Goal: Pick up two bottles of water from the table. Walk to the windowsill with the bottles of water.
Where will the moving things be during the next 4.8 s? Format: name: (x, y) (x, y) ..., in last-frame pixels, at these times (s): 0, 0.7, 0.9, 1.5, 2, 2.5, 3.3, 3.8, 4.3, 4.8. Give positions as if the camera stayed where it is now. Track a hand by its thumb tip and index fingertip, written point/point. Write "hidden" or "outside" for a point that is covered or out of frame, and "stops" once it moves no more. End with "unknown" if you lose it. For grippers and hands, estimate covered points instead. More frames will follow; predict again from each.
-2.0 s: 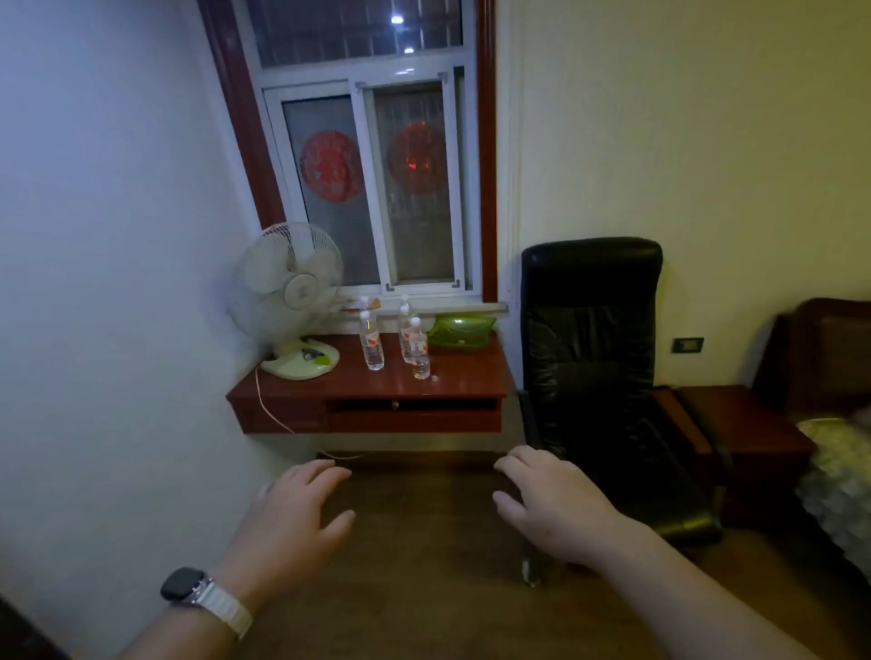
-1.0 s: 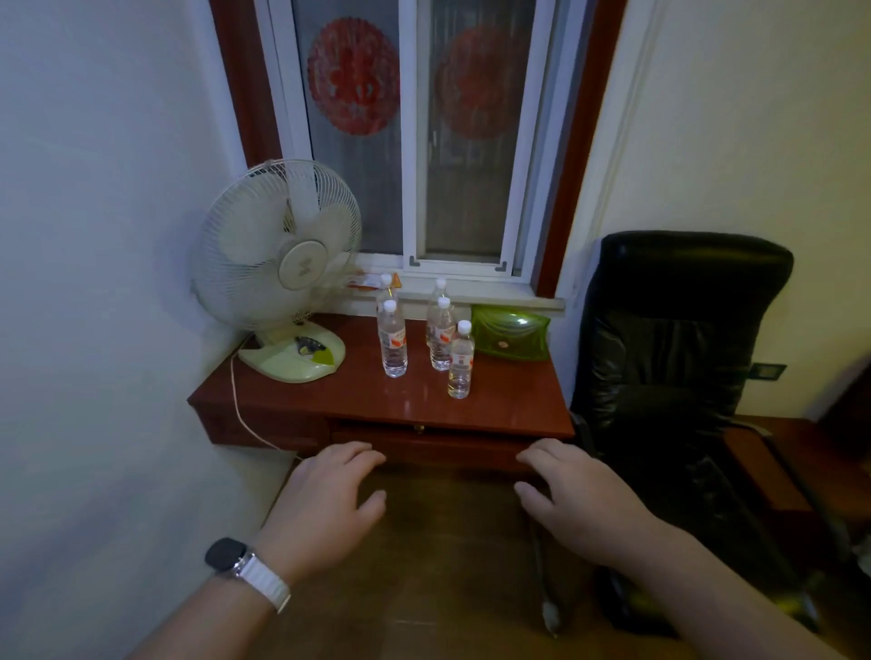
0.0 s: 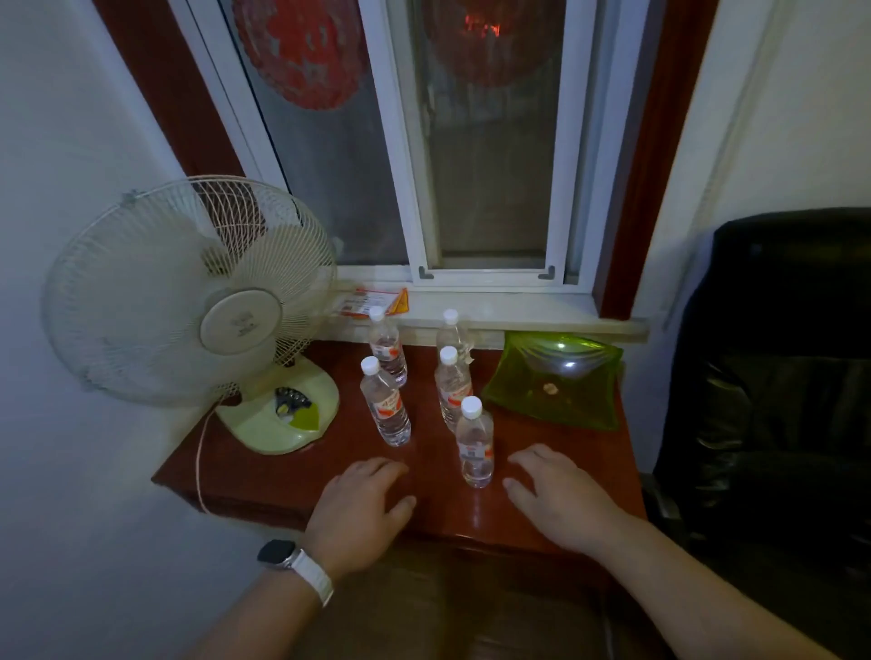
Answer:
clear water bottle with white cap and red-white label: (475, 445) (477, 444) (478, 446) (448, 429) (444, 431) (478, 433) outside hidden hidden hidden
clear water bottle with white cap and red-white label: (385, 404) (385, 404) (385, 404) (384, 401) (382, 409) (400, 414) (598, 525) outside hidden hidden
left hand: (417, 492)/(410, 455) (423, 455)/(420, 434) (411, 454)/(411, 440) (398, 415)/(386, 394) (391, 410)/(378, 394) (403, 413)/(399, 396) (608, 533)/(617, 510) outside unknown
right hand: (503, 477)/(504, 454) (454, 466)/(499, 430) (451, 472)/(482, 436) (432, 447)/(446, 418) (429, 448)/(443, 416) (455, 440)/(478, 419) (714, 650)/(763, 639) unknown

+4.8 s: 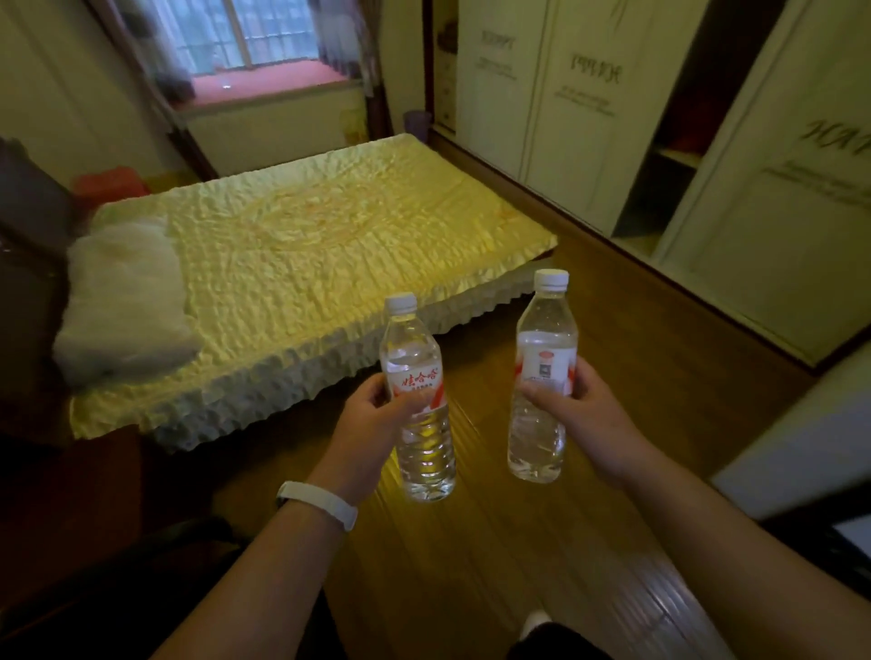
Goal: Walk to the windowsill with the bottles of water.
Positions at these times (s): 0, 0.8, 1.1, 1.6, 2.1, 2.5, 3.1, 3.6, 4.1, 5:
clear water bottle with white cap and red-white label: (543, 380) (666, 220) (652, 198) (629, 145) (658, 127) (696, 107) (675, 89) (640, 57) (608, 51) (547, 35)
clear water bottle with white cap and red-white label: (416, 399) (589, 209) (581, 186) (569, 139) (607, 112) (656, 91) (638, 82) (607, 57) (579, 54) (531, 26)
left hand: (429, 395)/(423, 379) (600, 205)/(588, 210) (591, 182)/(583, 189) (573, 139)/(575, 136) (613, 109)/(612, 113) (663, 88)/(659, 91) (641, 77)/(638, 82) (610, 54)/(608, 56) (581, 49)/(575, 55) (533, 24)/(528, 27)
right hand: (529, 389)/(531, 362) (656, 217)/(661, 207) (643, 196)/(647, 191) (619, 142)/(630, 139) (650, 119)/(658, 124) (691, 98)/(697, 103) (669, 83)/(675, 87) (634, 54)/(639, 54) (604, 48)/(604, 51) (545, 31)/(541, 36)

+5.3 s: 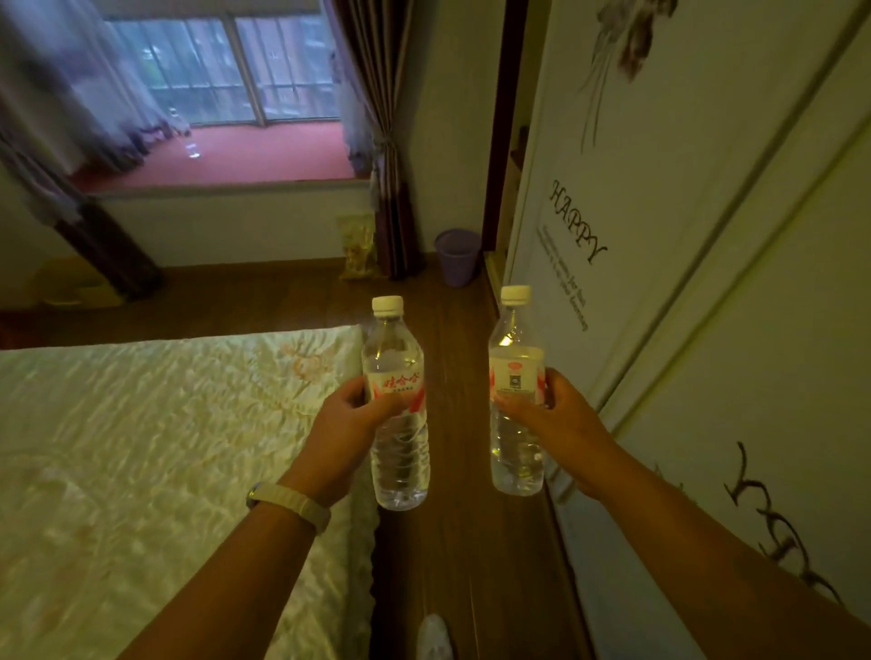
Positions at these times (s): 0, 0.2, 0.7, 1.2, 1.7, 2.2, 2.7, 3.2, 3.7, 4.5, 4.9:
clear water bottle with white cap and red-white label: (517, 392) (494, 338) (472, 259) (455, 189) (401, 166) (351, 128) (317, 112) (290, 94) (224, 93) (161, 94) (143, 84)
clear water bottle with white cap and red-white label: (395, 406) (380, 339) (395, 266) (393, 204) (351, 175) (309, 145) (287, 125) (261, 105) (191, 103) (123, 100) (100, 85)
left hand: (412, 396)/(405, 382) (394, 332)/(389, 322) (408, 252)/(399, 261) (396, 194)/(393, 195) (355, 165)/(351, 173) (312, 139)/(309, 142) (290, 115)/(285, 126) (262, 96)/(257, 108) (193, 95)/(190, 103) (126, 95)/(123, 100) (104, 80)/(101, 85)
right hand: (498, 392)/(513, 371) (476, 337)/(491, 320) (460, 257)/(469, 248) (446, 188)/(452, 180) (392, 164)/(398, 162) (343, 128)/(348, 123) (311, 111)/(311, 110) (285, 90)/(284, 97) (218, 94)/(219, 95) (157, 95)/(159, 96) (137, 85)/(141, 86)

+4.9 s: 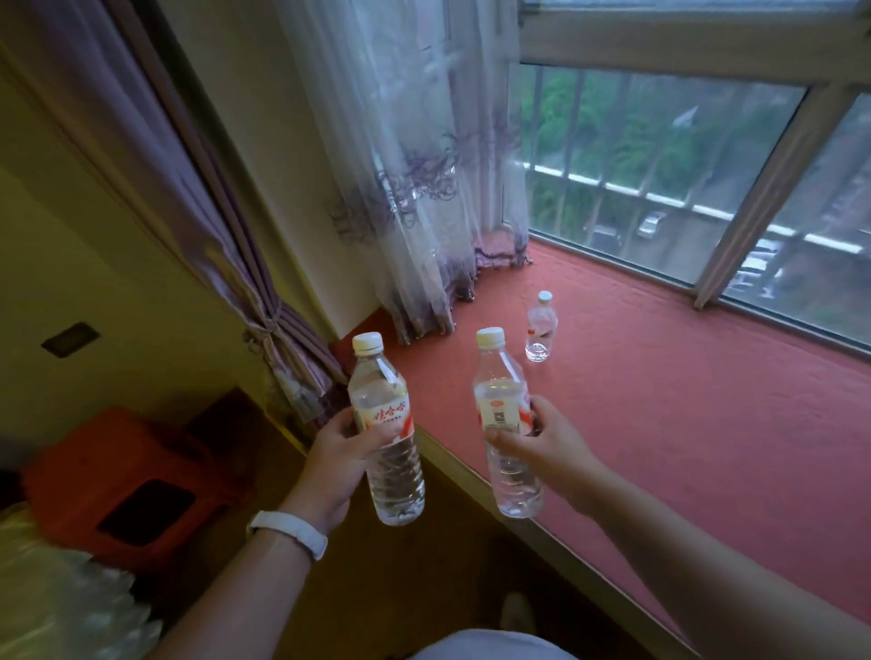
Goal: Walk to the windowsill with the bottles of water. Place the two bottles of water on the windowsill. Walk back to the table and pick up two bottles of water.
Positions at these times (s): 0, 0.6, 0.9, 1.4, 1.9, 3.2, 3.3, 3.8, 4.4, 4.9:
clear water bottle with white cap and red-white label: (505, 423) (518, 334) (546, 331) (609, 352) (635, 365) (626, 371) (626, 371) (626, 371) hidden hidden
clear water bottle with white cap and red-white label: (385, 431) (441, 323) (474, 308) (548, 334) (587, 347) (595, 360) (595, 360) (595, 360) (595, 360) hidden
left hand: (402, 424)/(395, 409) (445, 320)/(446, 312) (474, 311)/(478, 296) (552, 339)/(555, 323) (595, 359)/(589, 343) (562, 372)/(571, 362) (567, 369)/(574, 369) (553, 399)/(579, 397) outside unknown
right hand: (486, 435)/(498, 412) (496, 334)/(518, 327) (523, 332)/(546, 325) (584, 354)/(611, 346) (608, 372)/(637, 363) (632, 387)/(644, 386) (634, 391)/(648, 393) (620, 475)/(651, 485) outside unknown

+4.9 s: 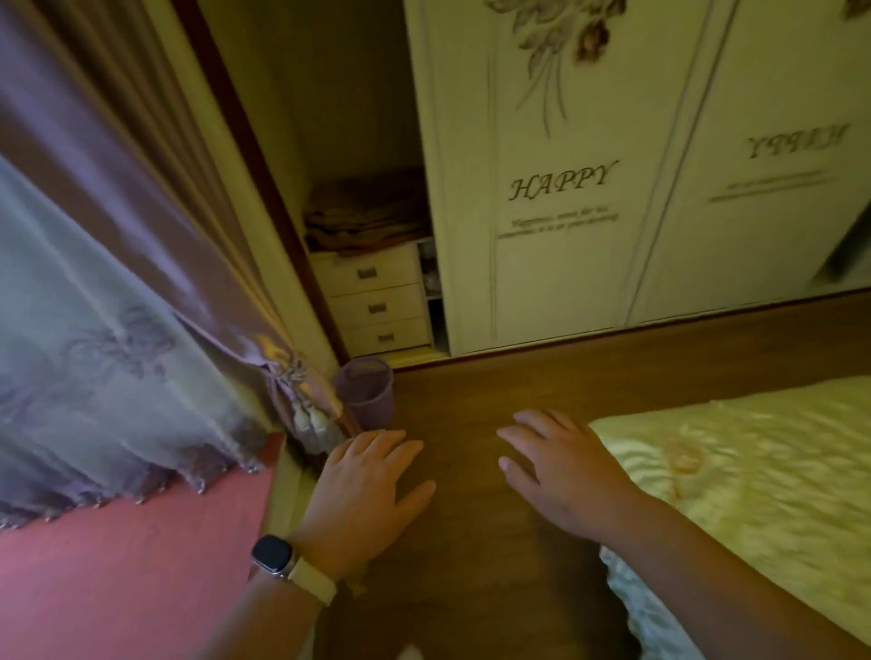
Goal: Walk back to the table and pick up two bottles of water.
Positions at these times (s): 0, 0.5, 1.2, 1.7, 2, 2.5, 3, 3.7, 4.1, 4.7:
left hand: (435, 479)/(425, 435) (426, 318)/(431, 300) (498, 242)/(508, 230) (604, 175)/(606, 180) (646, 176)/(645, 183) (713, 158)/(717, 166) (804, 160)/(810, 174) outside outside outside
right hand: (501, 452)/(493, 421) (489, 319)/(496, 313) (550, 251)/(559, 257) (651, 199)/(658, 198) (680, 199)/(689, 200) (752, 169)/(760, 179) (832, 182)/(843, 191) outside outside outside

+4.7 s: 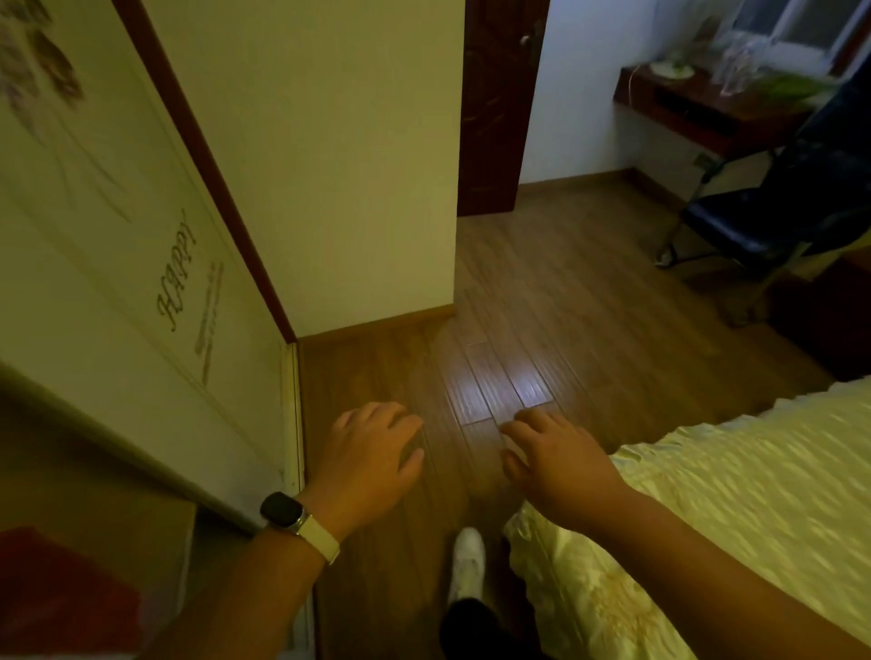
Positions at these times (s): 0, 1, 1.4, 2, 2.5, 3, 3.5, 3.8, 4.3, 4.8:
left hand: (424, 442)/(426, 407) (490, 204)/(487, 205) (518, 155)/(519, 160) (582, 124)/(582, 132) (641, 91)/(639, 98) (649, 94)/(646, 99) (662, 65)/(660, 70) (660, 71)/(655, 76) (700, 44)/(697, 50) (719, 47)/(722, 48)
right hand: (500, 449)/(495, 421) (526, 220)/(528, 218) (554, 162)/(560, 162) (605, 145)/(610, 151) (676, 95)/(679, 98) (678, 98)/(681, 103) (686, 65)/(689, 68) (684, 74)/(684, 82) (724, 47)/(723, 52) (735, 54)/(733, 61)

